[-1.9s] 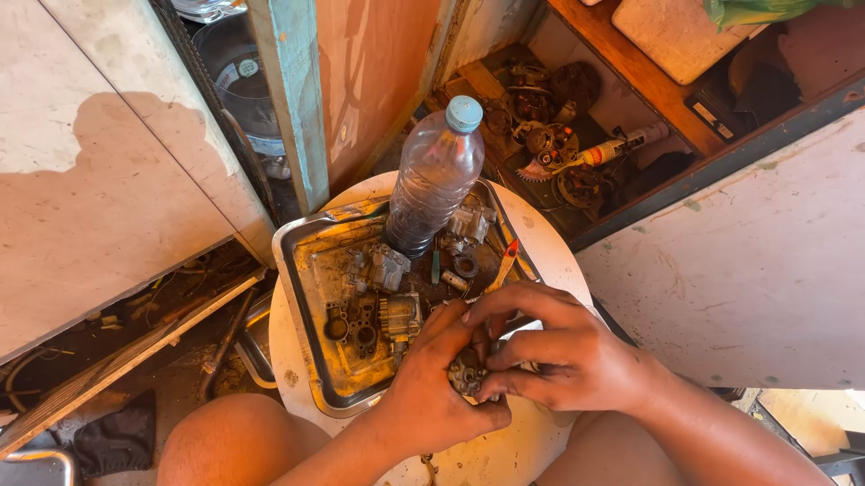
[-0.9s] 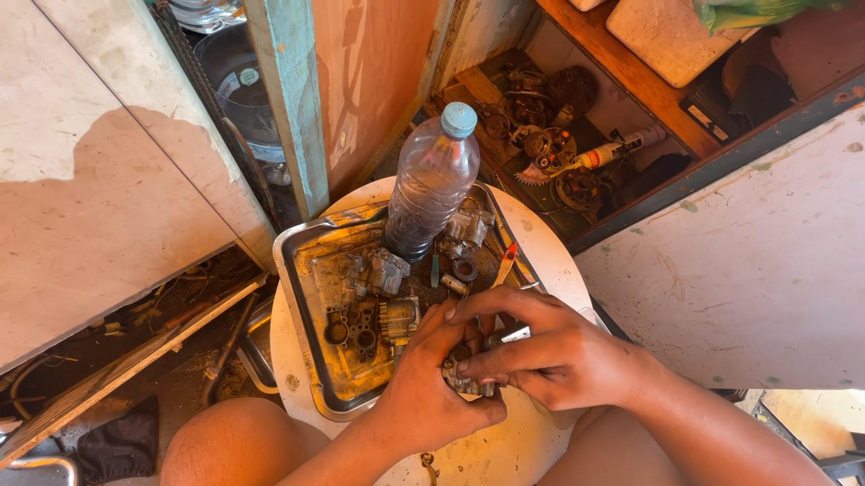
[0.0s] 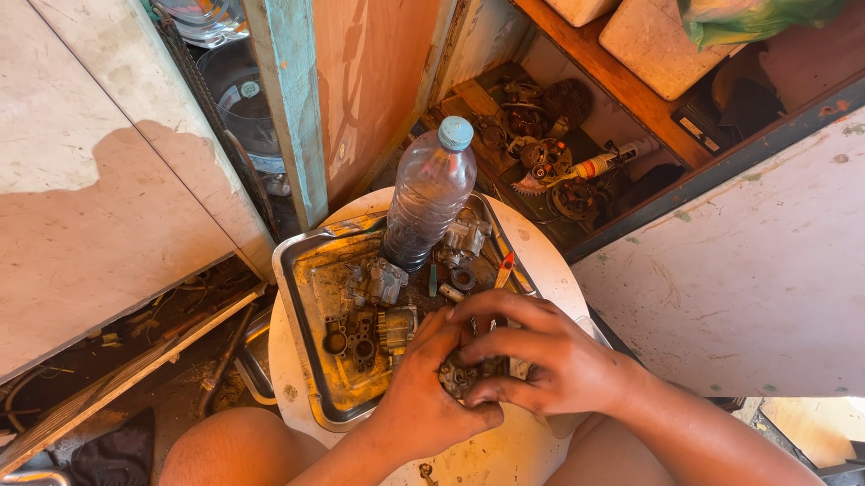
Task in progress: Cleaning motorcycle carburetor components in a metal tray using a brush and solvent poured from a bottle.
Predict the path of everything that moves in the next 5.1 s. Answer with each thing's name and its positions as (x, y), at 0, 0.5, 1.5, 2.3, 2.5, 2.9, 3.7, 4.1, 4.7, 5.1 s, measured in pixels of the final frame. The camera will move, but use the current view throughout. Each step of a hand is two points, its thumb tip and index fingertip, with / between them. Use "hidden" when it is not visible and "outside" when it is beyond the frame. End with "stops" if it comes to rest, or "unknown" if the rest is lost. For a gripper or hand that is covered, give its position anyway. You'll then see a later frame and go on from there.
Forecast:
metal carburetor body: (466, 375) (465, 375) (455, 370) (419, 329) (415, 331) (424, 357) (481, 397) stops
long screwdriver with black and yellow handle: hidden hidden hidden (475, 309) (470, 312) (494, 253) (634, 299) (601, 308) (598, 305) (597, 301)
left hand: (490, 400)/(478, 349) (490, 401)/(467, 362) (485, 389)/(462, 353) (457, 350)/(421, 326) (451, 346)/(415, 325) (461, 372)/(420, 350) (506, 427)/(474, 388) (502, 428)/(467, 393) (500, 422)/(465, 385) (497, 420)/(463, 386)
right hand: (474, 401)/(468, 360) (492, 363)/(457, 375) (472, 380)/(452, 368) (499, 311)/(496, 299) (477, 323)/(473, 297) (511, 264)/(500, 253) (597, 331)/(599, 297) (568, 339)/(579, 316) (566, 340)/(568, 308) (567, 336)/(571, 311)

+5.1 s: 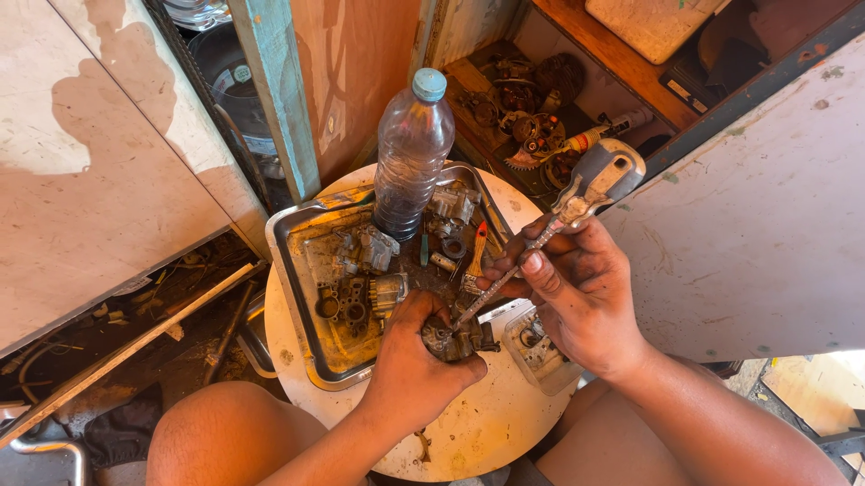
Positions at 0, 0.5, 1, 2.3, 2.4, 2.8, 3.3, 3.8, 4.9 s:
long screwdriver with black and yellow handle: (556, 224) (549, 227) (538, 223) (541, 223) (540, 222) (535, 224) (547, 239) (534, 240) (545, 259)
left hand: (477, 363)/(444, 332) (477, 361)/(447, 330) (482, 365)/(449, 331) (486, 370)/(454, 336) (483, 369)/(453, 337) (486, 371)/(459, 336) (492, 378)/(464, 342) stops
right hand: (531, 264)/(537, 244) (518, 271)/(524, 242) (519, 266)/(505, 231) (510, 282)/(490, 232) (517, 275)/(493, 227) (510, 289)/(488, 245) (512, 303)/(498, 262) (498, 303)/(493, 263) (498, 310)/(513, 283)

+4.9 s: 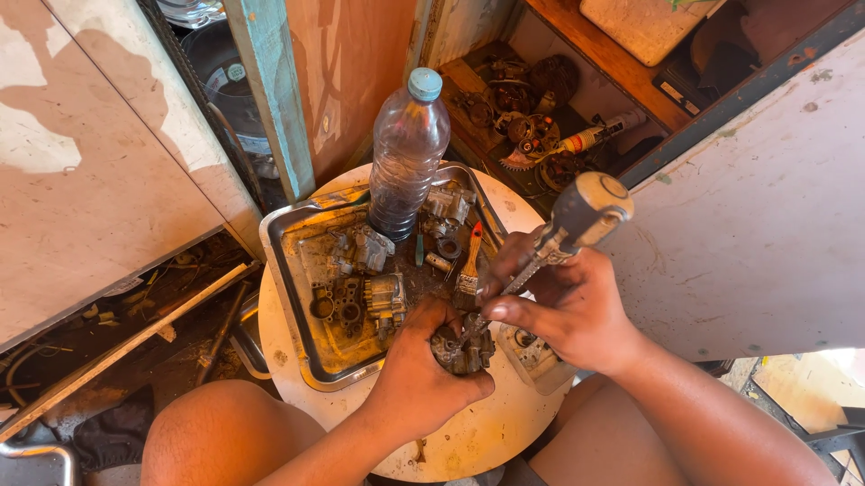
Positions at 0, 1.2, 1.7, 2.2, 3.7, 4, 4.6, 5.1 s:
long screwdriver with black and yellow handle: (539, 258) (539, 267) (540, 255) (539, 257) (556, 243) (546, 250) (565, 296) (563, 290)
right hand: (492, 309)/(507, 282) (496, 314)/(504, 293) (513, 299)/(497, 276) (503, 302)/(500, 285) (568, 274)/(513, 194) (539, 264)/(515, 231) (676, 262)/(625, 247) (656, 251)/(617, 242)

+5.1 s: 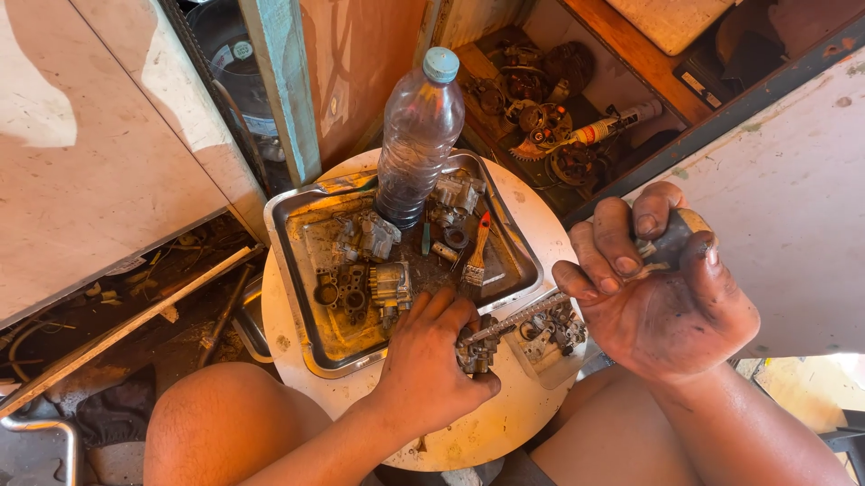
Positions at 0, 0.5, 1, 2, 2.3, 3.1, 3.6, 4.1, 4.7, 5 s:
metal carburetor body: (476, 347) (479, 350) (477, 348) (470, 341) (474, 349) (464, 340) (460, 328) (436, 295) (407, 277) (386, 280)
long screwdriver with black and yellow handle: (588, 288) (601, 282) (595, 286) (593, 274) (592, 283) (574, 308) (635, 264) (503, 247) (442, 284) (442, 284)
left hand: (489, 380)/(470, 338) (500, 388)/(476, 342) (495, 384)/(472, 340) (485, 371)/(464, 329) (489, 390)/(470, 338) (477, 374)/(458, 332) (484, 355)/(452, 321) (430, 274)/(445, 257) (377, 251)/(406, 243) (363, 262)/(387, 253)
right hand: (696, 250)/(649, 239) (741, 233)/(665, 217) (709, 237)/(677, 246) (719, 226)/(680, 232) (720, 242)/(681, 247) (694, 296)/(661, 297) (806, 206)/(738, 202) (513, 269)/(487, 240) (442, 303)/(419, 283) (438, 303)/(408, 270)

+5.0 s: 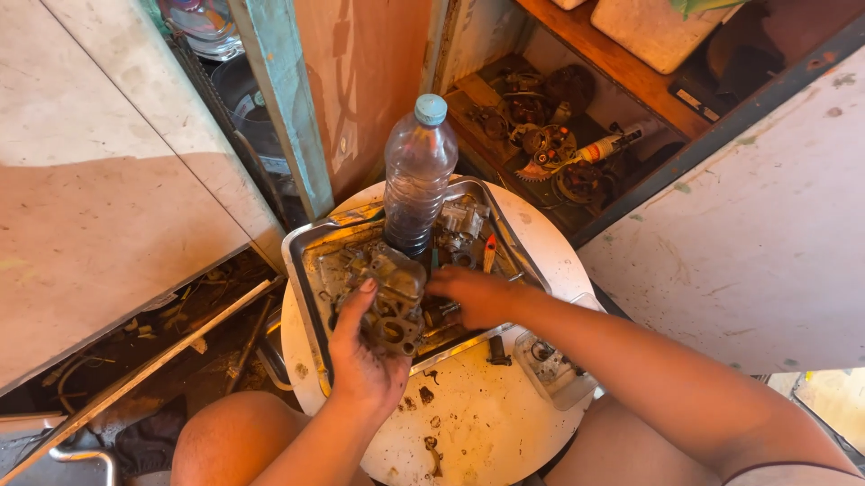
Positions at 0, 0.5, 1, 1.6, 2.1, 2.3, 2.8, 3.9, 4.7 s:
metal carburetor body: (392, 304) (352, 307) (362, 320) (382, 315) (383, 318) (388, 322) (400, 328) (398, 316) (403, 319)
clear plastic bottle with blue cap: (419, 180) (406, 173) (462, 228) (543, 233) (543, 227) (533, 230) (531, 238) (516, 211) (411, 169)
left hand: (369, 288)/(392, 278) (310, 306)/(340, 287) (326, 320)/(343, 325) (348, 312)/(352, 320) (354, 314)/(352, 315) (357, 314)/(361, 318) (368, 316)/(383, 317) (407, 314)/(388, 303) (356, 305)/(383, 310)
right hand: (448, 323)/(418, 292) (392, 211)/(420, 157) (509, 278)/(503, 187) (585, 247)/(514, 216) (584, 243)/(511, 207) (579, 244)/(505, 210) (571, 255)/(507, 213) (529, 259)/(528, 179) (385, 216)/(426, 148)

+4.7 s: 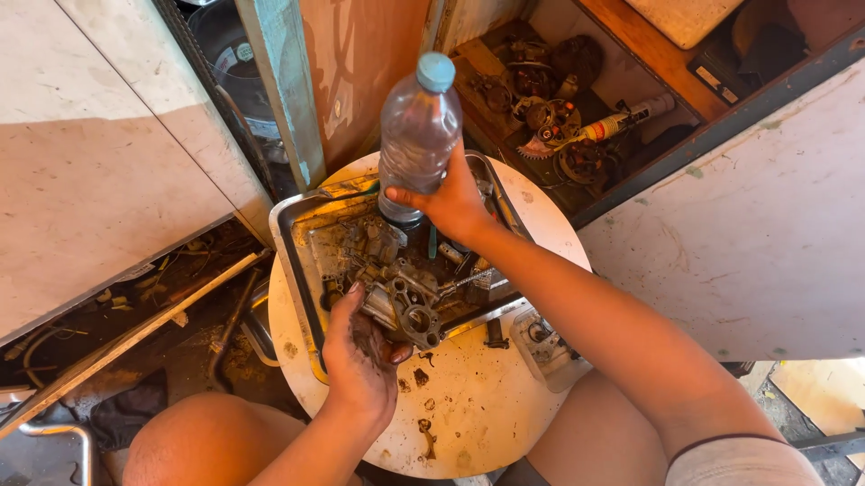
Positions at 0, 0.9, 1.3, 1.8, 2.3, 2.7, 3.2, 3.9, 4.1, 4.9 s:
metal carburetor body: (404, 305) (417, 284) (430, 293) (422, 306) (431, 303) (426, 305) (417, 314) (420, 320) (414, 319) (408, 310)
paintbrush with red-tipped wooden handle: (482, 269) (484, 263) (486, 253) (538, 221) (501, 302) (533, 274) (545, 309) (518, 344) (507, 354) (551, 305)
left hand: (354, 290)/(383, 295) (375, 273)/(389, 279) (383, 287)/(403, 288) (390, 303)/(400, 285) (398, 290)/(411, 292) (389, 293)/(405, 301) (375, 298)/(396, 304) (373, 301)/(394, 309) (364, 297)/(394, 301) (366, 291)/(390, 287)
right hand: (386, 193)/(432, 119) (472, 261)/(486, 247) (479, 248)/(488, 240) (552, 208)/(557, 206) (489, 309)/(486, 302) (515, 267)/(519, 260) (526, 306)/(528, 293) (509, 344)/(505, 322) (493, 367)/(489, 346) (522, 300)/(521, 289)

